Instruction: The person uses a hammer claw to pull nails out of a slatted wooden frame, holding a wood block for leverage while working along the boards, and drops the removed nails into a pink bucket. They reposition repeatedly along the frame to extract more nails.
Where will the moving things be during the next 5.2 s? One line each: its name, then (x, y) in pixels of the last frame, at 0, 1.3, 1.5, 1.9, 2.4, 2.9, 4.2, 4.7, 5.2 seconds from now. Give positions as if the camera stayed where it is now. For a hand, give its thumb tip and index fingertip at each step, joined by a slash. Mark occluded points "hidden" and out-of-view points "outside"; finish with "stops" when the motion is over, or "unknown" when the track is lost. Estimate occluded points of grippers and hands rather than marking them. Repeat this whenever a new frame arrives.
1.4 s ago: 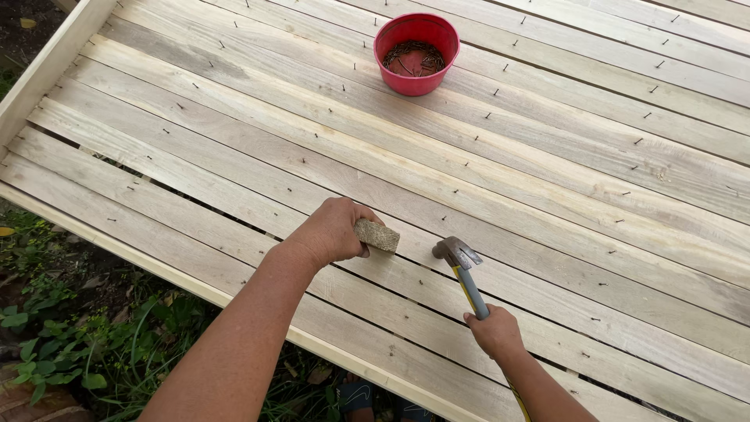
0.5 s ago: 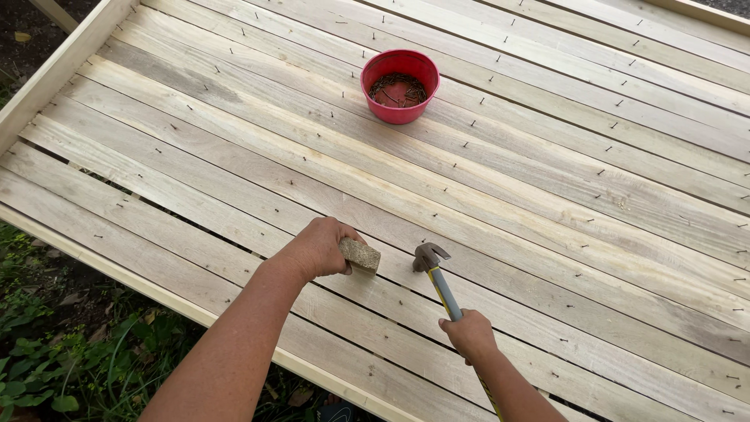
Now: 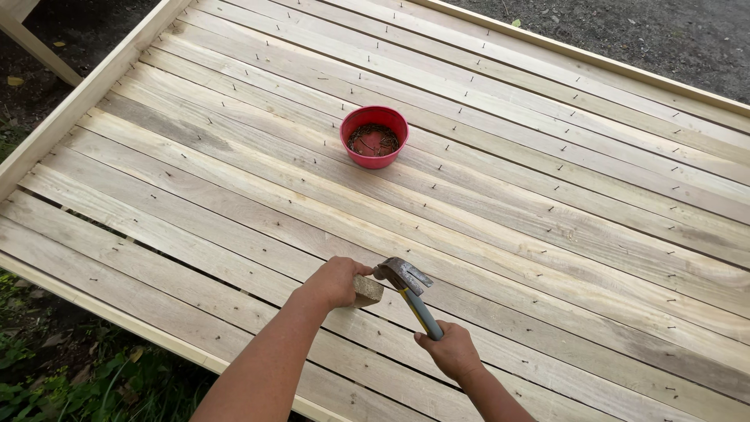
claw hammer with grey and yellow handle: (420, 309) (432, 293) (432, 300) (435, 294) (433, 293) (437, 296) (424, 301) (444, 316) (437, 321)
wedge-shaped wood block: (367, 291) (361, 269) (364, 265) (357, 264) (358, 257) (355, 258) (358, 262) (369, 263) (370, 263)
left hand: (351, 297)/(370, 272) (351, 282)/(361, 262) (353, 278)/(365, 258) (345, 276)/(355, 255) (345, 268)/(355, 243) (343, 272)/(356, 249) (349, 278)/(361, 256) (354, 279)/(366, 255) (354, 279)/(368, 255)
right hand: (415, 335)/(432, 350) (425, 318)/(439, 336) (424, 324)/(441, 342) (428, 321)/(444, 335) (426, 319)/(441, 331) (427, 323)/(442, 337) (415, 321)/(433, 338) (429, 327)/(436, 340) (427, 335)/(436, 344)

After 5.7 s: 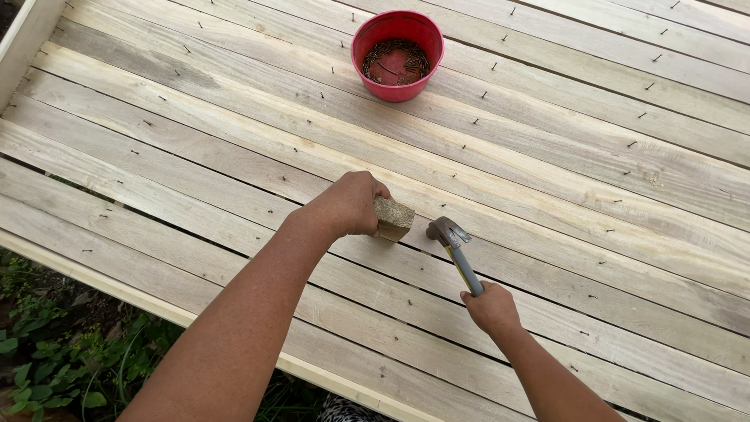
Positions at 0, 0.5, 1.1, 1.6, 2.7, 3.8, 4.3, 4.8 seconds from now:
claw hammer with grey and yellow handle: (464, 268) (463, 260) (474, 267) (478, 264) (473, 236) (484, 242) (476, 246) (490, 263)
wedge-shaped wood block: (393, 219) (394, 230) (383, 202) (382, 207) (384, 188) (393, 190) (394, 195) (400, 195)
left hand: (374, 236)/(389, 205) (375, 252)/(397, 228) (372, 223)/(390, 194) (368, 226)/(388, 199) (369, 204)/(383, 178) (376, 202)/(392, 181) (373, 202)/(395, 186) (377, 205)/(394, 187)
right hand: (460, 294)/(471, 302) (461, 291)/(474, 297) (468, 295)/(483, 307) (466, 288)/(478, 300) (451, 255)/(463, 274) (456, 254)/(464, 254) (454, 264)/(465, 279) (475, 283)/(485, 294)

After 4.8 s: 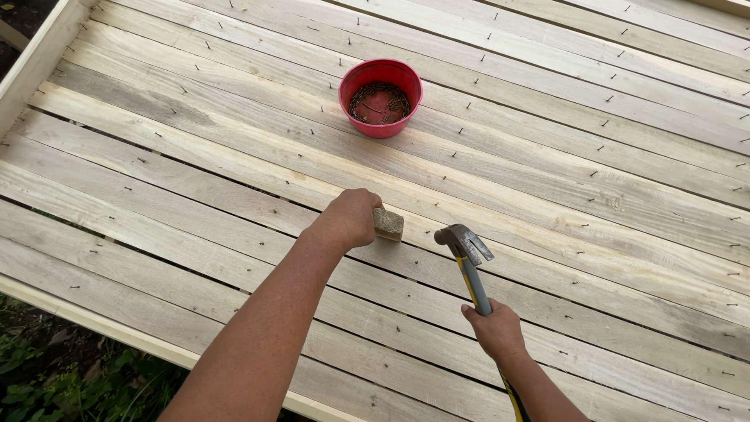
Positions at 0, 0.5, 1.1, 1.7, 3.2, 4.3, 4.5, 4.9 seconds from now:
claw hammer with grey and yellow handle: (475, 286) (465, 292) (467, 265) (460, 272) (459, 282) (476, 231) (462, 237) (459, 240)
wedge-shaped wood block: (387, 224) (390, 225) (393, 223) (393, 225) (390, 193) (400, 188) (394, 191) (394, 193)
left hand: (365, 233)/(381, 216) (375, 240)/(382, 217) (375, 238)/(383, 217) (374, 238)/(385, 218) (380, 214)/(382, 187) (380, 193)/(393, 172) (377, 196)/(385, 176) (377, 196)/(384, 177)
right hand: (461, 306)/(471, 317) (454, 314)/(465, 326) (448, 281)/(458, 299) (448, 296)/(460, 312) (448, 309)/(460, 321) (450, 248)/(462, 268) (446, 259)/(460, 276) (443, 260)/(456, 276)

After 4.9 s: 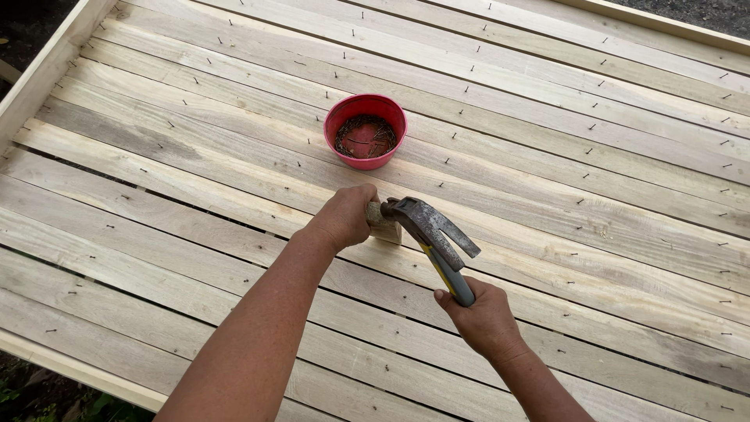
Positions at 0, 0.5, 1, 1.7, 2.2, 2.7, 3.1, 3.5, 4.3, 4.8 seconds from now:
claw hammer with grey and yellow handle: (449, 270) (465, 273) (461, 292) (457, 272) (459, 275) (457, 274) (452, 273) (446, 313) (456, 284) (460, 285)
wedge-shaped wood block: (382, 223) (387, 221) (389, 228) (398, 227) (401, 226) (405, 227) (402, 229) (402, 228) (406, 239) (398, 183)
left hand: (365, 226)/(372, 207) (366, 227)/(381, 208) (365, 235)/(379, 217) (386, 249)/(387, 222) (388, 246)/(390, 221) (387, 240)/(394, 220) (386, 242)/(393, 224) (385, 239)/(392, 224) (389, 248)/(403, 231) (389, 201)/(392, 174)
right hand: (433, 291)/(447, 307) (444, 289)/(456, 309) (451, 315)/(460, 330) (440, 288)/(450, 305) (446, 290)/(453, 304) (447, 299)/(458, 312) (443, 298)/(454, 310) (437, 336)/(447, 350) (441, 306)/(449, 321) (441, 302)/(447, 321)

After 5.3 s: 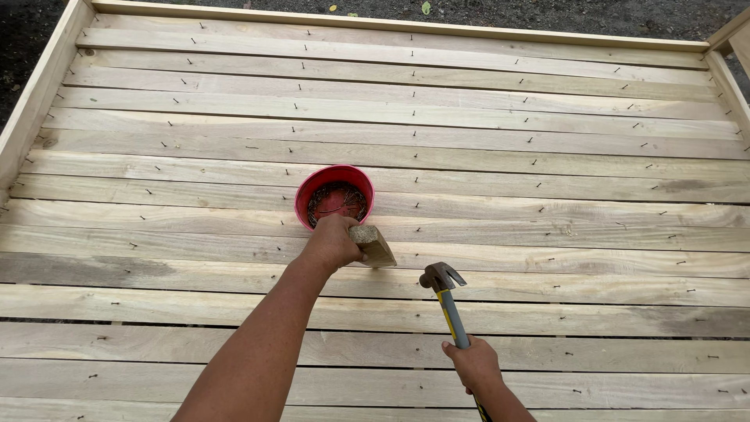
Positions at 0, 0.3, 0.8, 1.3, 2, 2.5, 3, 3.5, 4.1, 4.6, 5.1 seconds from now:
claw hammer with grey and yellow handle: (452, 318) (451, 314) (442, 276) (445, 279) (445, 283) (448, 285) (459, 275) (444, 292) (452, 287) (447, 287) (447, 291)
wedge-shaped wood block: (371, 244) (380, 246) (377, 245) (380, 247) (380, 248) (382, 248) (384, 244) (386, 245) (387, 242) (390, 248) (373, 250)
left hand: (366, 263)/(362, 230) (368, 259)/(372, 233) (362, 250)/(366, 227) (363, 251)/(370, 231) (363, 253)/(368, 233) (365, 252)/(371, 235) (367, 251)/(373, 232) (369, 252)/(374, 233) (368, 249)/(377, 224) (370, 259)/(383, 240) (369, 270)/(366, 240)
right hand: (443, 344)/(454, 357) (443, 338)/(452, 351) (429, 300)/(445, 315) (434, 302)/(447, 314) (434, 304)/(449, 319) (438, 308)/(449, 316) (444, 294)/(454, 310) (438, 314)/(448, 322) (441, 300)/(447, 312) (444, 315)/(453, 320) (446, 318)/(455, 318)

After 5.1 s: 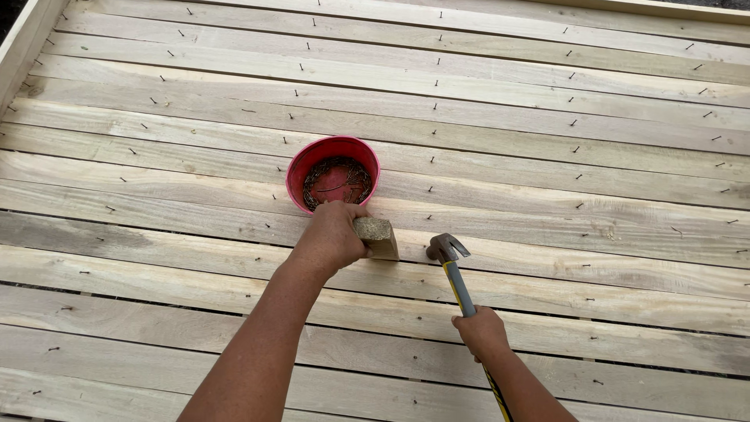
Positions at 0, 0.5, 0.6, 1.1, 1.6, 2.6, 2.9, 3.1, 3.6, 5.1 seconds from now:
claw hammer with grey and yellow handle: (458, 288) (461, 287) (451, 281) (416, 229) (449, 270) (453, 274) (452, 275) (450, 273) (450, 269) (449, 244)
wedge-shaped wood block: (376, 237) (362, 232) (343, 209) (333, 192) (381, 192) (382, 191) (377, 192) (374, 191) (375, 191) (382, 201)
left hand: (370, 258)/(370, 224) (352, 253)/(353, 215) (331, 240)/(330, 201) (334, 217)/(328, 181) (375, 211)/(371, 172) (377, 205)/(373, 168) (368, 205)/(366, 167) (366, 204)/(364, 166) (366, 202)/(367, 165) (359, 202)/(368, 148)
right hand: (454, 318)/(464, 319) (455, 312)/(465, 319) (448, 308)/(457, 317) (405, 254)/(417, 268) (440, 298)/(452, 309) (444, 304)/(456, 313) (444, 305)/(455, 314) (442, 303)/(454, 313) (440, 297)/(454, 304) (439, 267)/(451, 283)

